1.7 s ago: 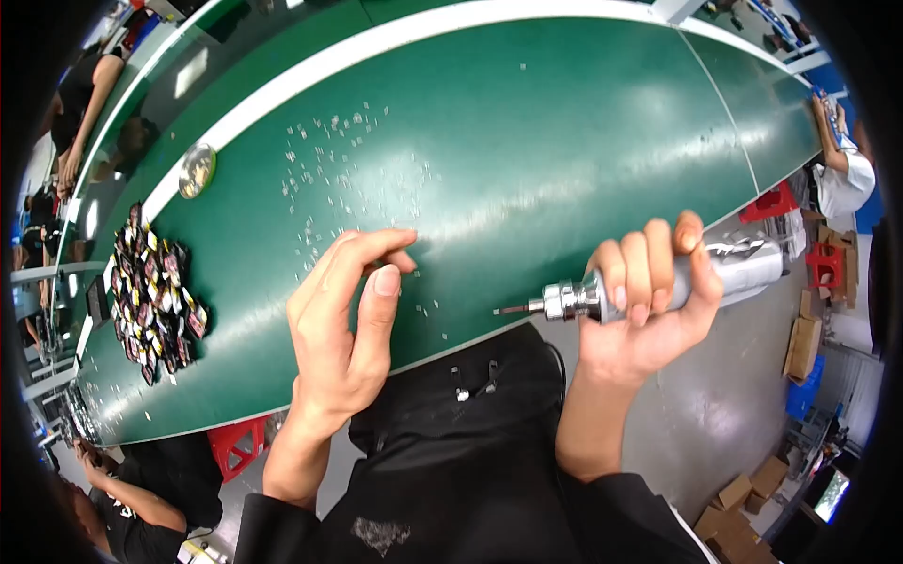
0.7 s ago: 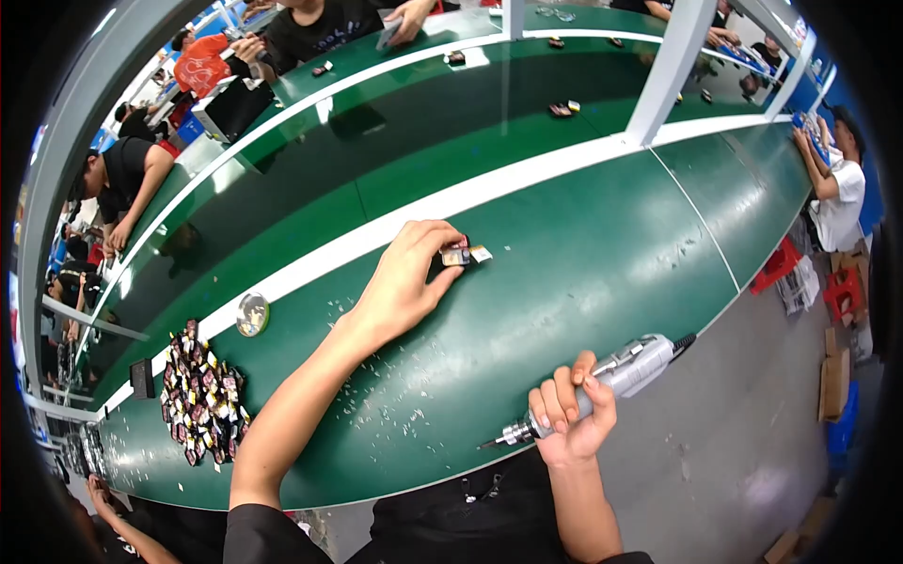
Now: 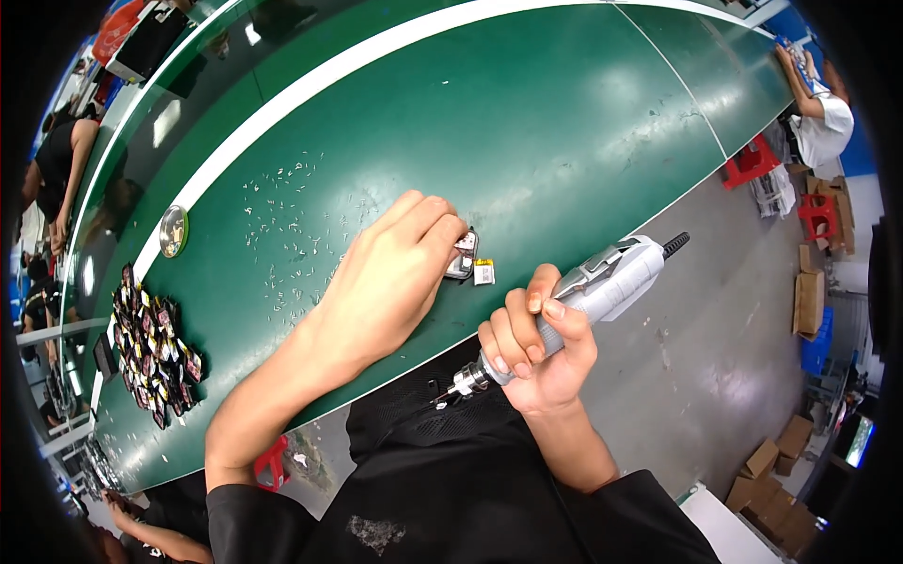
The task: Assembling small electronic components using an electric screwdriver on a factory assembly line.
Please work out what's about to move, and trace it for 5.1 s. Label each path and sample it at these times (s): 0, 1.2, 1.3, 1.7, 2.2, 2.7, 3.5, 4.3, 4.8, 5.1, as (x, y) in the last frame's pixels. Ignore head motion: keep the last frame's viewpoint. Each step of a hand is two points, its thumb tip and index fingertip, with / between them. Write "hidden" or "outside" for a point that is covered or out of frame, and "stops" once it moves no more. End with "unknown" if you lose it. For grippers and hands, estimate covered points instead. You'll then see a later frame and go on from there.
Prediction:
silver electric screwdriver: (567, 306) (619, 229) (611, 228) (595, 244) (596, 211) (574, 231) (547, 242) (553, 276) (557, 318) (556, 321)
black electronic module with battery: (464, 258) (487, 299) (484, 299) (487, 300) (487, 294) (144, 360) hidden hidden hidden hidden
tiny silver screw: hidden hidden hidden hidden hidden hidden hidden (383, 334) (406, 363) (417, 359)
left hand: (449, 260)/(459, 238) (441, 318)/(468, 280) (441, 318)/(468, 280) (449, 319)/(469, 281) (450, 321)/(460, 287) (153, 366)/(133, 349) (249, 241)/(247, 228) (371, 338)/(365, 337) (389, 359)/(409, 369) (405, 354)/(413, 366)
right hand: (556, 298)/(541, 307) (644, 189)/(609, 190) (639, 187)/(605, 189) (614, 203)/(587, 222) (536, 229)/(543, 232) (572, 217)/(567, 218) (555, 214)/(542, 221) (592, 227)/(574, 228) (629, 267)/(598, 259) (623, 277)/(595, 271)

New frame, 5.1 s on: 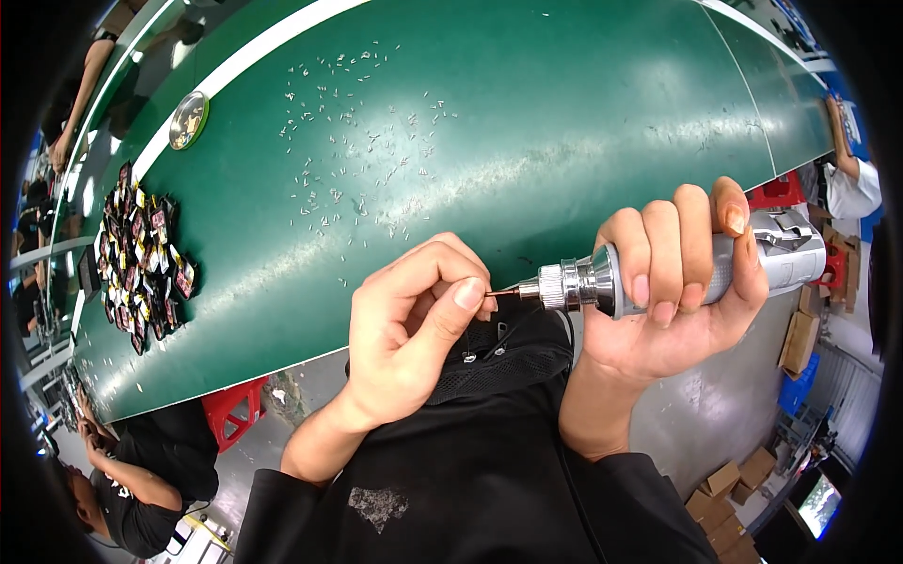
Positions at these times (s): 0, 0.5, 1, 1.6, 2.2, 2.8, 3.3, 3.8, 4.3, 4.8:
silver electric screwdriver: (684, 269) (693, 234) (657, 193) (663, 180) (674, 209) (664, 242) (648, 258) (641, 263) (707, 246) (732, 189)
black electronic module with battery: outside outside outside outside (528, 108) (544, 134) (555, 155) (594, 195) (584, 214) (577, 216)
tiny silver screw: (488, 293) (513, 264) (491, 242) (490, 238) hidden hidden hidden (485, 334) (541, 266) (595, 195)
left hand: (477, 284)/(479, 301) (474, 242)/(493, 233) outside/(365, 4) outside (493, 150)/(530, 121) (513, 166)/(523, 141) (506, 159)/(520, 132) (526, 215)/(554, 183) (525, 243)/(556, 207) (518, 244)/(554, 206)
right hand: (756, 239)/(736, 225) (745, 204)/(732, 191) (664, 168)/(654, 169) (643, 164)/(632, 167) (651, 181)/(642, 176) (642, 214)/(637, 211) (637, 235)/(630, 239) (618, 238)/(606, 232) (710, 225)/(695, 220) (755, 161)/(729, 151)

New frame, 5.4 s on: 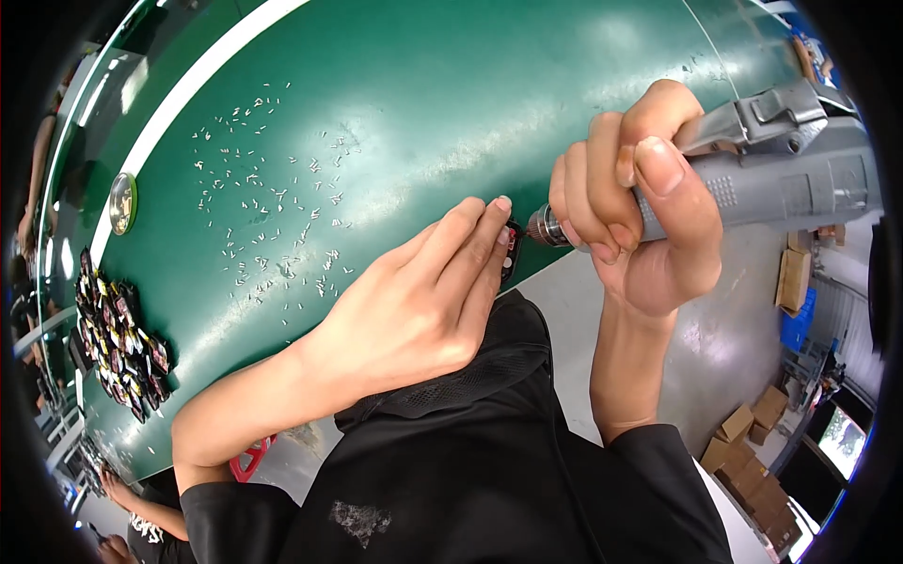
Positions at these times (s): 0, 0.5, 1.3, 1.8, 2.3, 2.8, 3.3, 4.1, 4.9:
silver electric screwdriver: (720, 188) (745, 212) (588, 197) (589, 184) (605, 201) (606, 196) (658, 263) (652, 262) (650, 252)
black electronic module with battery: (508, 250) (303, 283) (113, 326) hidden hidden hidden hidden hidden hidden
tiny silver screw: hidden hidden hidden hidden hidden hidden (410, 305) (416, 310) (443, 274)
left hand: (464, 276)/(496, 230) (468, 281)/(483, 242) (173, 289)/(154, 268) (199, 204)/(191, 207) (209, 206)/(199, 203) (228, 231)/(220, 229) (395, 311)/(401, 313) (404, 309)/(412, 309) (429, 311)/(424, 304)
right hand: (662, 138)/(639, 167) (651, 258)/(637, 221) (605, 156)/(590, 164) (600, 157)/(587, 163) (582, 170)/(570, 178) (584, 156)/(577, 169) (652, 192)/(638, 210) (651, 191)/(631, 217) (649, 202)/(635, 212)

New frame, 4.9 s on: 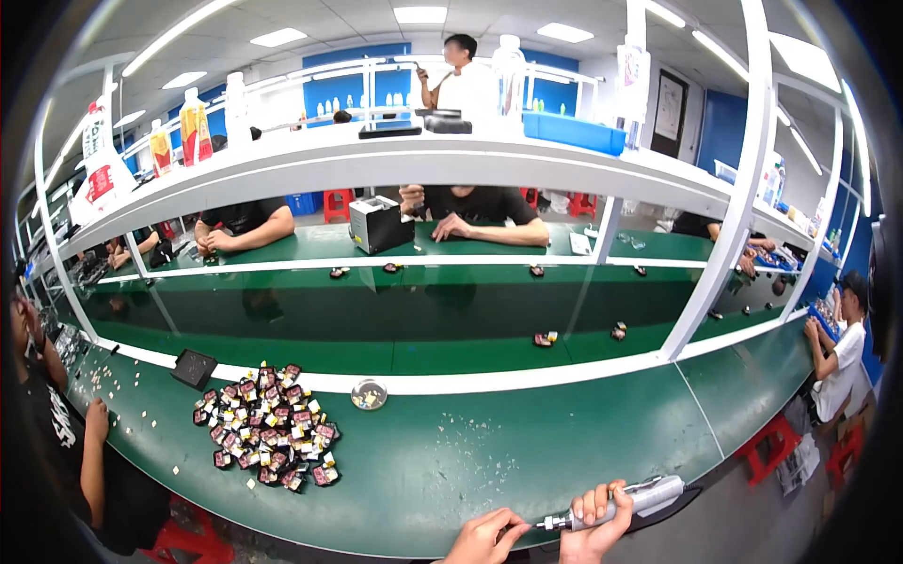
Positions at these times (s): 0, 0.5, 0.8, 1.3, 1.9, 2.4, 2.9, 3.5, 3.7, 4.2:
silver electric screwdriver: (621, 503) (632, 490) (621, 489) (632, 489) (639, 498) (632, 508) (610, 523) (601, 532) (631, 516) (644, 475)
black electronic module with battery: (545, 338) (545, 338) (545, 338) (554, 400) (562, 475) (565, 486) (568, 496) stops
tiny silver screw: (537, 512) (547, 505) (535, 506) hidden hidden hidden hidden hidden hidden (581, 494)
left hand: (523, 527)/(521, 525) (475, 446)/(469, 448) (503, 366)/(494, 370) (519, 343)/(515, 334) (543, 483)/(567, 461) (548, 500)/(557, 486) (545, 509)/(555, 496) (540, 523)/(560, 505) stops
right hand: (622, 486)/(616, 489) (640, 466)/(636, 469) (627, 473)/(623, 475) (617, 479)/(613, 478) (630, 483)/(625, 488) (618, 498)/(613, 506) (605, 511)/(600, 514) (587, 522)/(583, 521) (625, 509)/(617, 507) (659, 460)/(643, 462)

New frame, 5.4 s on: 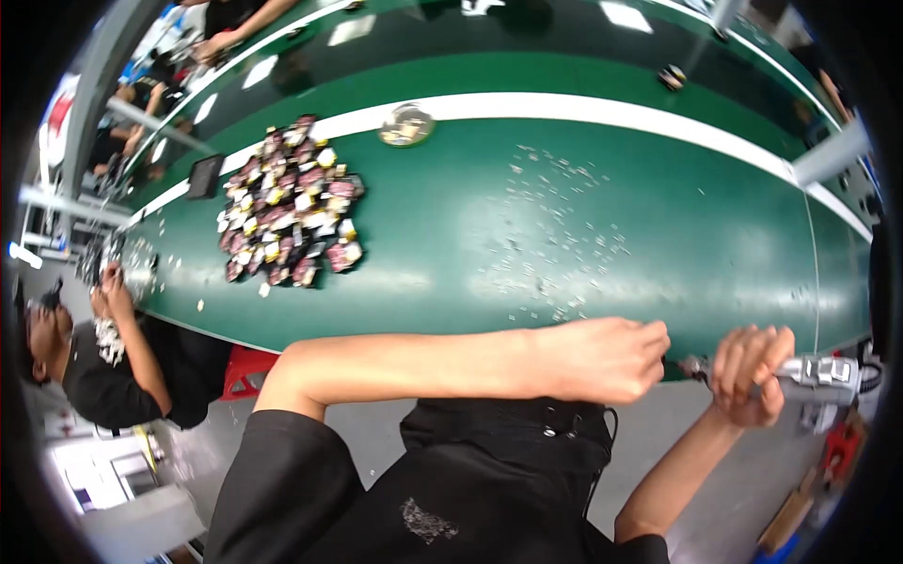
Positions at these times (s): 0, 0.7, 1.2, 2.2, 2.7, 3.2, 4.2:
silver electric screwdriver: (790, 374) (717, 342) (719, 346) (744, 388) (751, 407) (745, 406) (741, 401)
left hand: (621, 375)/(634, 356) (363, 218)/(364, 188) (470, 213)/(484, 192) (589, 341)/(580, 341) (617, 374)/(611, 376) (616, 372)/(609, 378) (624, 385)/(617, 378)
right hand: (771, 381)/(766, 374) (728, 326)/(719, 328) (728, 329)/(719, 332) (748, 351)/(739, 355) (760, 374)/(750, 380) (757, 372)/(748, 379) (775, 378)/(769, 373)

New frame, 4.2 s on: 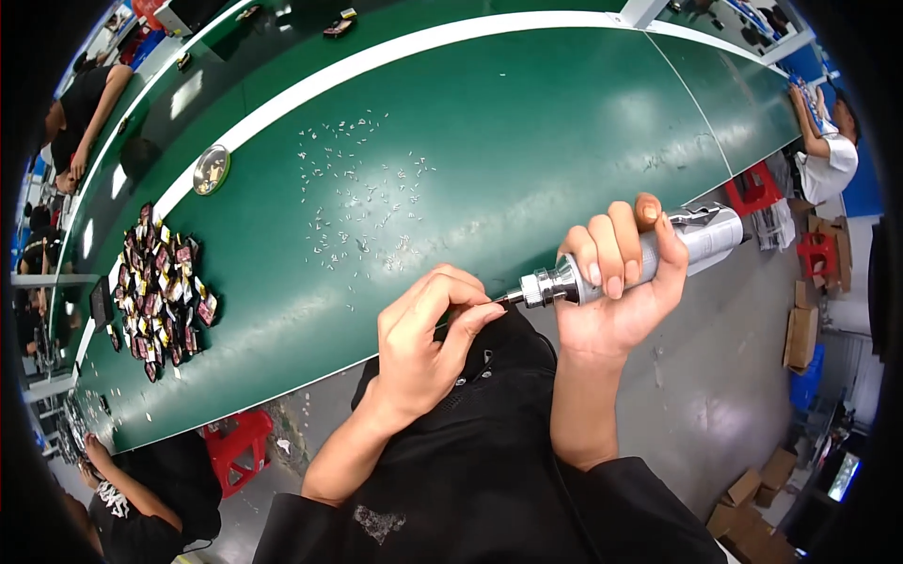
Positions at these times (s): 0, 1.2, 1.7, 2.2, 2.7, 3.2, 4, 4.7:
silver electric screwdriver: (638, 258) hidden hidden (617, 232) (625, 242) (621, 237) (616, 276) (615, 280)
black electronic module with battery: (340, 24) (340, 24) (340, 24) (340, 24) hidden hidden (551, 234) (557, 236)
tiny silver screw: (495, 302) (496, 301) (501, 302) (481, 274) hidden hidden hidden hidden
left hand: (496, 300)/(481, 297) (488, 305)/(486, 300) (505, 306)/(493, 287) (314, 102)/(306, 90) (307, 69)/(287, 59) (424, 110)/(429, 82) (527, 223)/(535, 205) (544, 270)/(547, 252)

